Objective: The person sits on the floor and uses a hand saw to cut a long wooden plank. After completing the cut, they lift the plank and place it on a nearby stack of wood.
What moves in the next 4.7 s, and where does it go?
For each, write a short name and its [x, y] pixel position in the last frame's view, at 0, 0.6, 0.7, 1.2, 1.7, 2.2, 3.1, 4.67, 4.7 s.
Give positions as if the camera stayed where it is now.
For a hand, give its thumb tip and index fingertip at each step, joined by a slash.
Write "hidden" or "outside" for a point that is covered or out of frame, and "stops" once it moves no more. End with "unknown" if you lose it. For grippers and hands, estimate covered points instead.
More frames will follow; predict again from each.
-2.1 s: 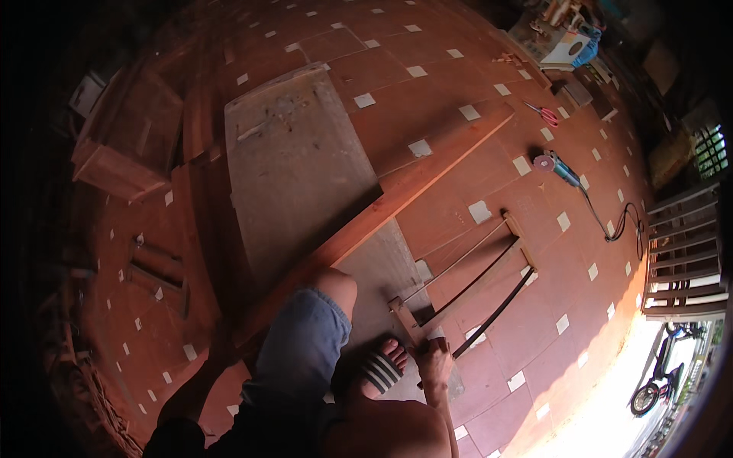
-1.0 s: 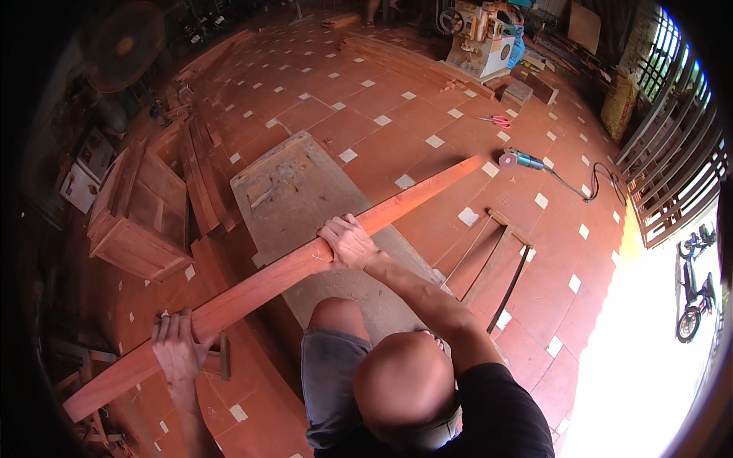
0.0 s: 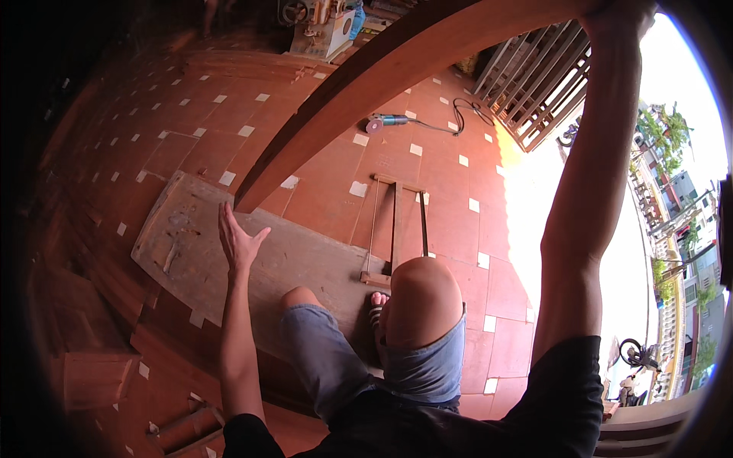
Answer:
long reddish wooden plank: [365, 110] [362, 166] [343, 173] [318, 170] [308, 162] [300, 184] [302, 174] [311, 157] [312, 157]
wooden frame bow saw: [396, 229] [396, 229] [396, 229] [396, 229] [396, 229] [396, 229] [428, 206] [335, 156] [335, 156]
left hand: [260, 227]/[225, 204] [221, 369]/[205, 361] [231, 381]/[212, 376] [274, 336]/[253, 338] [273, 289]/[253, 284] [223, 267]/[220, 272] [273, 243]/[263, 239] [306, 186]/[298, 172] [306, 186]/[298, 172]

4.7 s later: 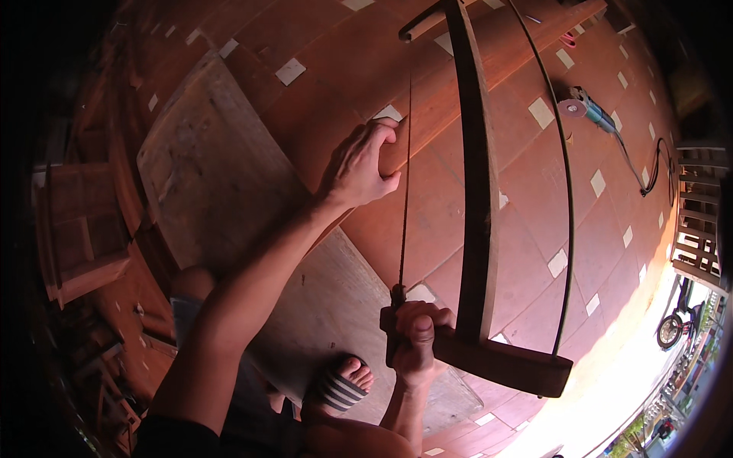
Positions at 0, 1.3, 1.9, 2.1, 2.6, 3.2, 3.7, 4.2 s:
wooden frame bow saw: [479, 166] [473, 170] [474, 185] [478, 175] [479, 189] [477, 200] [470, 114] [481, 139]
left hand: [394, 169]/[389, 139] [394, 163]/[385, 137] [393, 165]/[385, 138] [394, 164]/[386, 138] [394, 165]/[384, 140] [387, 173]/[367, 145] stops
right hand: [424, 319]/[419, 331] [422, 302]/[420, 315] [418, 336]/[420, 342] [424, 311]/[423, 322] [426, 333]/[423, 347] [421, 353]/[418, 369] [431, 224]/[425, 248] [435, 247]/[426, 273]

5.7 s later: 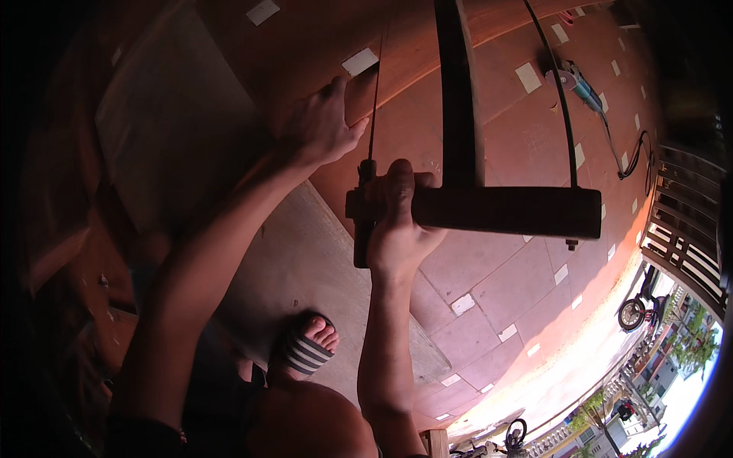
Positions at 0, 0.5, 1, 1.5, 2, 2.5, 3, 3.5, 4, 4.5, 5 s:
long reddish wooden plank: [412, 57] [417, 59] [408, 57] [408, 55] [415, 58] [413, 59] [417, 59] [412, 51] [416, 52] [397, 51] [414, 59]
wooden frame bow saw: [456, 69] [466, 85] [470, 183] [464, 154] [460, 60] [464, 106] [485, 177] [458, 73] [447, 34] [539, 119] [479, 221]
left hand: [365, 118]/[344, 88] [359, 118]/[341, 85] [355, 120]/[338, 88] [353, 117]/[337, 88] [362, 118]/[343, 90] [360, 122]/[339, 91] [362, 121]/[345, 93] [361, 121]/[342, 96] [369, 123]/[348, 99] [323, 149]/[299, 102] [256, 220]/[233, 192]
right hand: [408, 171]/[396, 194] [411, 192]/[398, 218] [394, 371]/[385, 378] [400, 318]/[390, 333] [415, 148]/[402, 177] [407, 222]/[398, 249] [401, 377]/[391, 386] [414, 233]/[402, 259] [414, 166]/[407, 194] [375, 395]/[385, 389] [375, 383]/[374, 388]

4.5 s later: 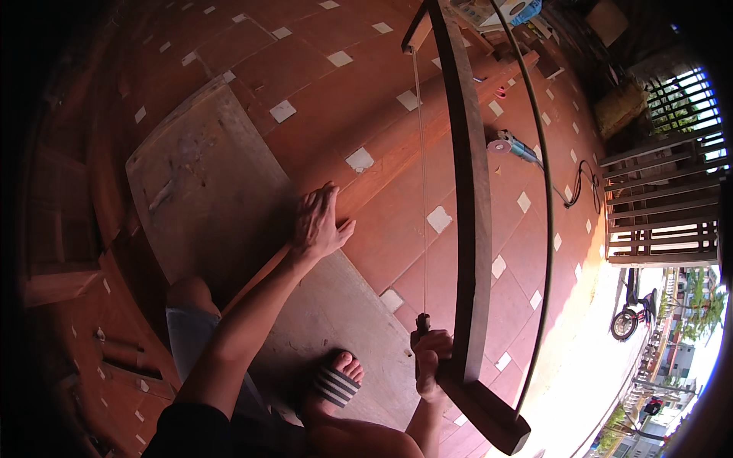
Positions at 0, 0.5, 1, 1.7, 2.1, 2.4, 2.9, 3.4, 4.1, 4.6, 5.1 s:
long reddish wooden plank: [395, 155] [402, 159] [416, 138] [416, 138] [411, 140] [400, 145] [393, 150] [385, 155] [382, 159] stops
wooden frame bow saw: [472, 177] [456, 239] [560, 273] [559, 252] [451, 184] [426, 182] [419, 186] [412, 189] [413, 191] [415, 203] [414, 200]
left hand: [348, 221]/[336, 187] [291, 277]/[273, 253] [334, 221]/[318, 201] [333, 225]/[321, 202] [357, 202]/[353, 174] [355, 201]/[357, 170] [353, 203]/[356, 174] stops
right hand: [422, 351]/[424, 355] [411, 374]/[410, 380] outside [532, 435]/[520, 453] [418, 324]/[412, 341] [387, 299]/[388, 313] [391, 293]/[389, 307] [385, 296]/[384, 308] [387, 286]/[385, 297] [395, 306]/[387, 318] [395, 291]/[387, 308]

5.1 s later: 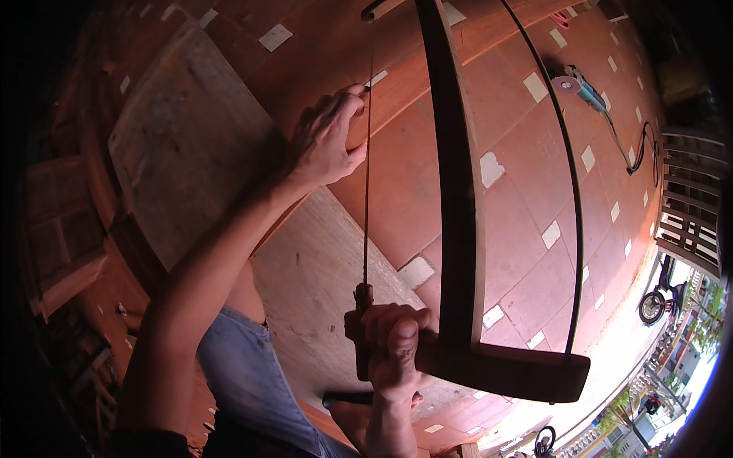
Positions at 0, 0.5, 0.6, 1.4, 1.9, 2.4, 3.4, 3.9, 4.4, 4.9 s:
wooden frame bow saw: [456, 155] [447, 108] [453, 103] [458, 125] [453, 86] [458, 148] [461, 183] [466, 198] [449, 110] [449, 79]
left hand: [363, 141]/[360, 107] [362, 140]/[355, 105] [364, 143]/[353, 110] [360, 139]/[348, 112] [365, 141]/[353, 114] [360, 143]/[348, 116] [351, 150]/[334, 113] [356, 149]/[341, 109] [356, 145]/[342, 105] [357, 145]/[344, 104]
right hand: [408, 322]/[397, 336] [401, 223]/[394, 252] [407, 222]/[399, 252] [407, 257]/[395, 261] [404, 184]/[402, 182] [400, 267]/[397, 258] [382, 336]/[381, 326] [397, 374]/[401, 363] [399, 231]/[397, 224] [403, 163]/[398, 167]

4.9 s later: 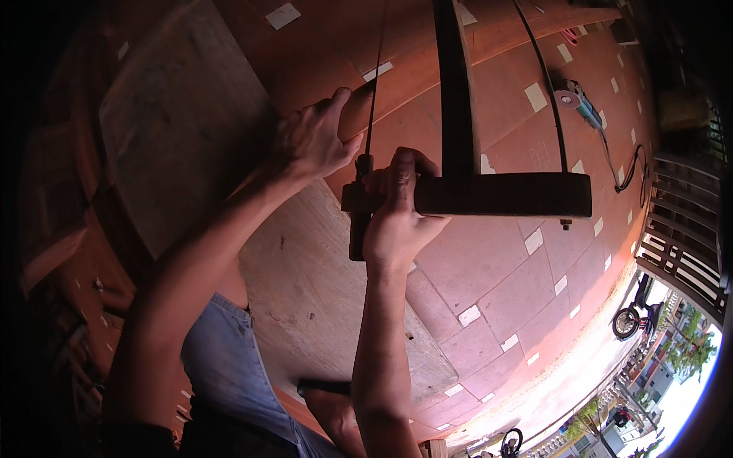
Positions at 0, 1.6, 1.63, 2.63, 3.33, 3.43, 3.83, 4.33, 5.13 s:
long reddish wooden plank: [410, 74] [403, 77] [403, 77] [414, 81] [507, 17] [493, 20] [498, 19] [423, 48] [368, 80]
wooden frame bow saw: [456, 74] [458, 133] [459, 146] [436, 23] outside outside outside [441, 36] [378, 128]
left hand: [352, 132]/[343, 89] [349, 138]/[338, 102] [349, 137]/[338, 101] [359, 142]/[345, 104] [300, 188]/[279, 159] [290, 195]/[268, 171] [298, 190]/[275, 165] [321, 148]/[300, 116] [307, 149]/[300, 115]
right hand: [401, 151]/[395, 155] [399, 284]/[388, 288] [397, 314]/[386, 318] [411, 187]/[415, 214] [352, 90]/[385, 121] [348, 94]/[383, 122] [332, 127]/[358, 167] [355, 282]/[354, 290] [314, 321]/[317, 330]

